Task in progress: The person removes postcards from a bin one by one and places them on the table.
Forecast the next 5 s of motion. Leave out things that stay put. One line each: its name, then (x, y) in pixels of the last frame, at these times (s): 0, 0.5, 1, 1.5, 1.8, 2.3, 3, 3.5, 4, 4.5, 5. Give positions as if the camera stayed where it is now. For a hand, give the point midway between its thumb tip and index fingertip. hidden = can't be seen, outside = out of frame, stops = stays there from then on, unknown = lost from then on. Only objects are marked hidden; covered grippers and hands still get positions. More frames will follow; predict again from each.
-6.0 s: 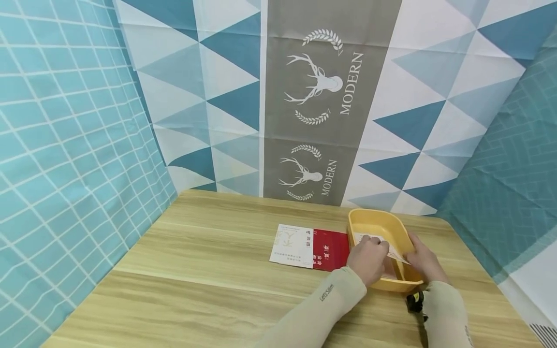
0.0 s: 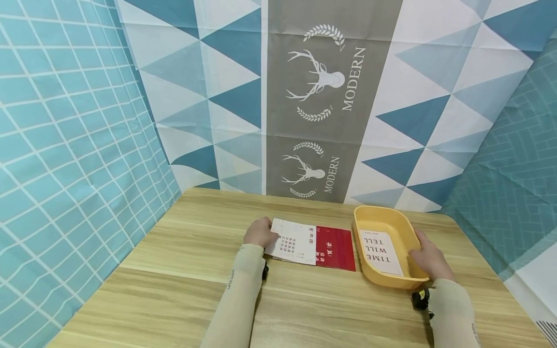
left hand: (270, 234) (269, 236) (269, 236) (269, 237) (271, 232) (271, 233) (271, 231) (311, 232) (384, 261) (387, 266) (386, 266)

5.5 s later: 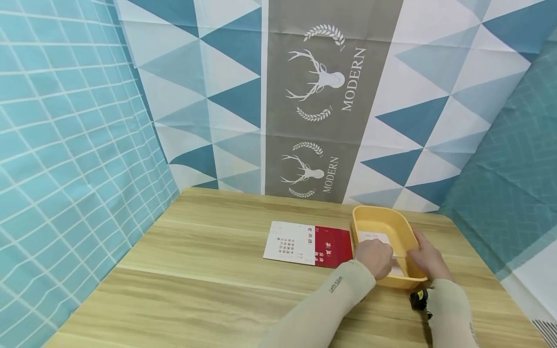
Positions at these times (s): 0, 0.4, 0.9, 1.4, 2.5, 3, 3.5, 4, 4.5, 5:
white TIME WILL TELL postcard: (379, 247) (379, 246) (380, 245) (387, 244) (394, 244) (391, 239) (341, 223) (281, 223) (279, 235) (276, 235)
left hand: (387, 264) (388, 260) (392, 254) (386, 252) (388, 249) (378, 241) (329, 218) (268, 214) (266, 226) (262, 227)

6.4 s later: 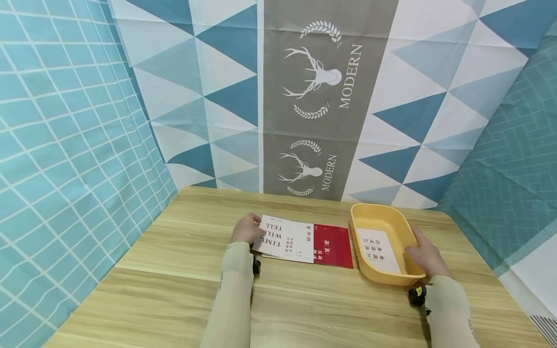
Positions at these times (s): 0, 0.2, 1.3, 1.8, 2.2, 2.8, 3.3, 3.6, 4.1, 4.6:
left hand: (256, 229) (255, 226) (253, 229) (253, 231) (253, 231) (253, 232) (252, 230) (257, 226) (338, 236) (389, 262)

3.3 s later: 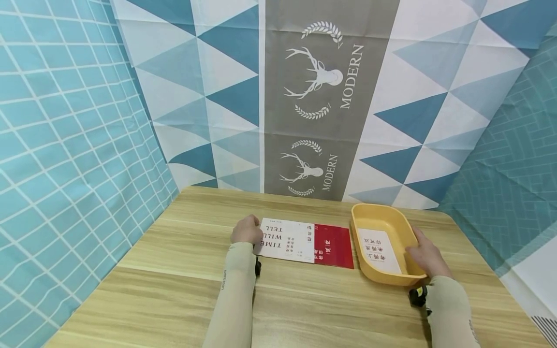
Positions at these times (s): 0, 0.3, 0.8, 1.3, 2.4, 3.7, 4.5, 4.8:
white postcard with three rows of red Chinese characters: (379, 251) (379, 251) (379, 251) (379, 251) (379, 246) (394, 234) (307, 214) (290, 208)
left hand: (253, 230) (258, 225) (339, 236) (390, 262) (383, 268) (386, 241) (295, 207) (277, 200)

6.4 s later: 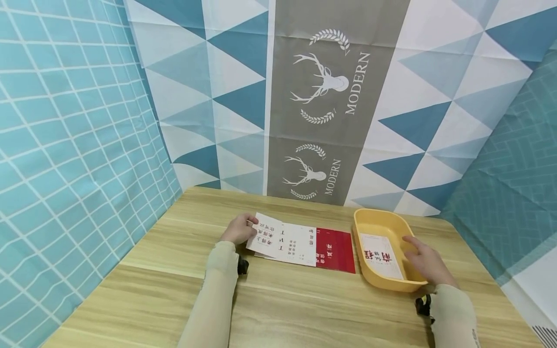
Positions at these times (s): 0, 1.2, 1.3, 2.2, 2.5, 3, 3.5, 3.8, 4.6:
left hand: (250, 230) (250, 230) (250, 230) (250, 232) (249, 233) (249, 234) (249, 235) (249, 234) (336, 238)

